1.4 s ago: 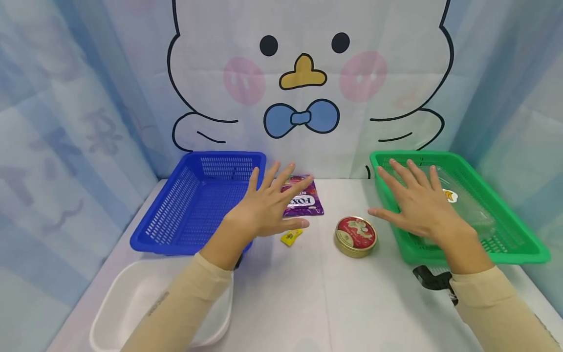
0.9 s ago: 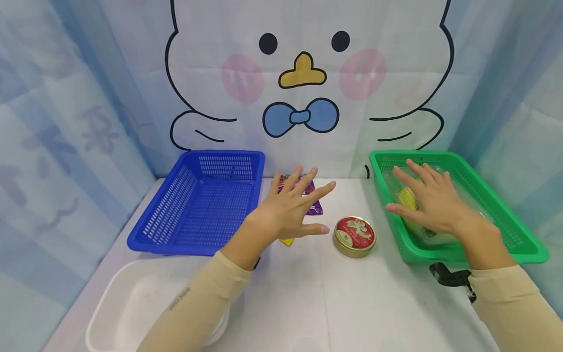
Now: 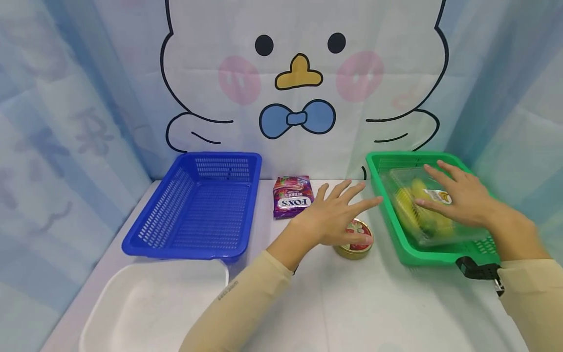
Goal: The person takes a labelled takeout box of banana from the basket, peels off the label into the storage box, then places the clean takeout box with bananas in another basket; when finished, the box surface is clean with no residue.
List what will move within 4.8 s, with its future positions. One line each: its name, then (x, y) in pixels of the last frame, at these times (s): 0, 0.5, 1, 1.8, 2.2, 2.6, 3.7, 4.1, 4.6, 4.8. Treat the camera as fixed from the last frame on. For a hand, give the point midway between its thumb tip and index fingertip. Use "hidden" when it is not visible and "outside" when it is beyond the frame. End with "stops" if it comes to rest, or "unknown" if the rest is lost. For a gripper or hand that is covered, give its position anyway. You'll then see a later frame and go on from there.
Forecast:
clear plastic takeout box of bananas: (433, 205) (433, 205) (433, 205) (433, 205) (434, 205) (431, 205) (439, 207) (446, 200) (450, 197) (450, 196)
white banana label sticker: (439, 197) (439, 197) (439, 197) (439, 197) (439, 196) (435, 197) (442, 197) (451, 191) (455, 186) (457, 184)
left hand: (377, 219) (389, 223) (406, 233) (414, 233) (415, 239) (411, 244) (408, 243) (409, 239) (405, 247) (390, 245)
right hand: (420, 183) (439, 180) (446, 178) (449, 186) (449, 186) (448, 188) (460, 187) (470, 182) (476, 176) (481, 173)

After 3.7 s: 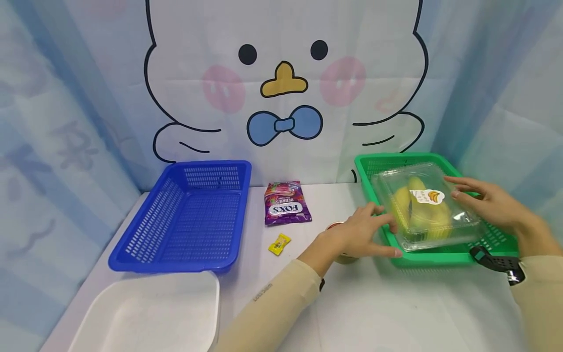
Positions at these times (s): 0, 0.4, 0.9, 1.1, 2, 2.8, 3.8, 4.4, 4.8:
clear plastic takeout box of bananas: (425, 206) (431, 200) (435, 196) (433, 195) (410, 198) (358, 214) (316, 242) (307, 246) (298, 249)
white banana label sticker: (428, 197) (436, 190) (439, 185) (440, 183) (418, 184) (364, 198) (320, 224) (311, 233) (305, 236)
left hand: (398, 244) (398, 240) (394, 248) (380, 246) (312, 210) (282, 185) (281, 199) (270, 216) (260, 220)
right hand: (446, 186) (455, 181) (460, 175) (464, 171) (441, 167) (383, 178) (333, 200) (321, 204) (320, 203)

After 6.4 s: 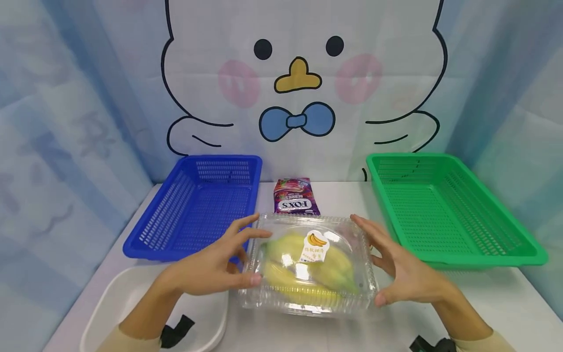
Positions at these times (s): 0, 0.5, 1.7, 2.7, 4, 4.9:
clear plastic takeout box of bananas: (308, 265) (313, 279) (313, 285) stops
white banana label sticker: (314, 246) (316, 261) (317, 269) stops
left hand: (270, 253) (274, 276) (277, 281) (280, 271) (326, 278) (320, 281)
right hand: (363, 252) (364, 268) (362, 276) (356, 275) (352, 281) (353, 280)

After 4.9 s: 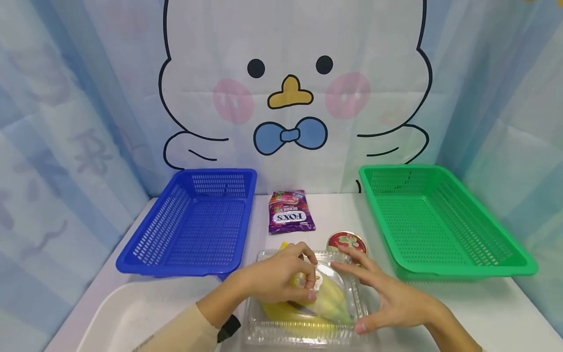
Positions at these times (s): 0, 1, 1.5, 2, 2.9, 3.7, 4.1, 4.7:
white banana label sticker: (311, 281) (269, 242) (212, 257) (169, 279) (149, 294) (144, 290) (148, 299) (157, 304)
left hand: (313, 293) (265, 256) (208, 260) (166, 284) (150, 297) (143, 296) (149, 306) (161, 310)

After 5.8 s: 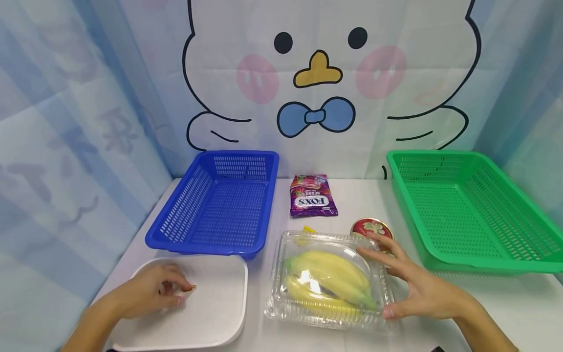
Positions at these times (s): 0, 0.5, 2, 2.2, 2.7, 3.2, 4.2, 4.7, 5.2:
left hand: (194, 295) (193, 299) (195, 293) (193, 292) (193, 283) (172, 282) (267, 253) (295, 260) (305, 272)

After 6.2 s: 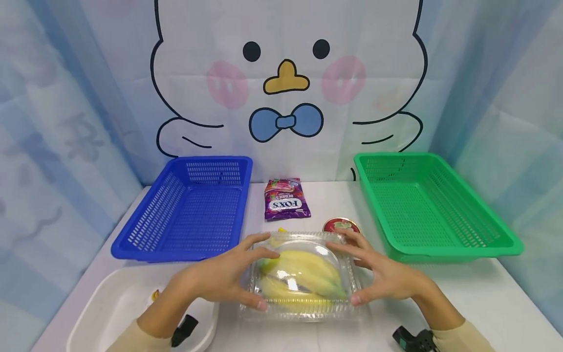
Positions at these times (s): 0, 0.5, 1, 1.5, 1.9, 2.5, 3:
clear plastic takeout box of bananas: (302, 276) (301, 276) (305, 278) (307, 279) (306, 278) (312, 268) (304, 259)
left hand: (276, 278) (275, 281) (275, 282) (275, 283) (275, 282) (276, 270) (268, 258)
right hand: (340, 267) (340, 269) (344, 270) (346, 274) (348, 277) (359, 268) (355, 261)

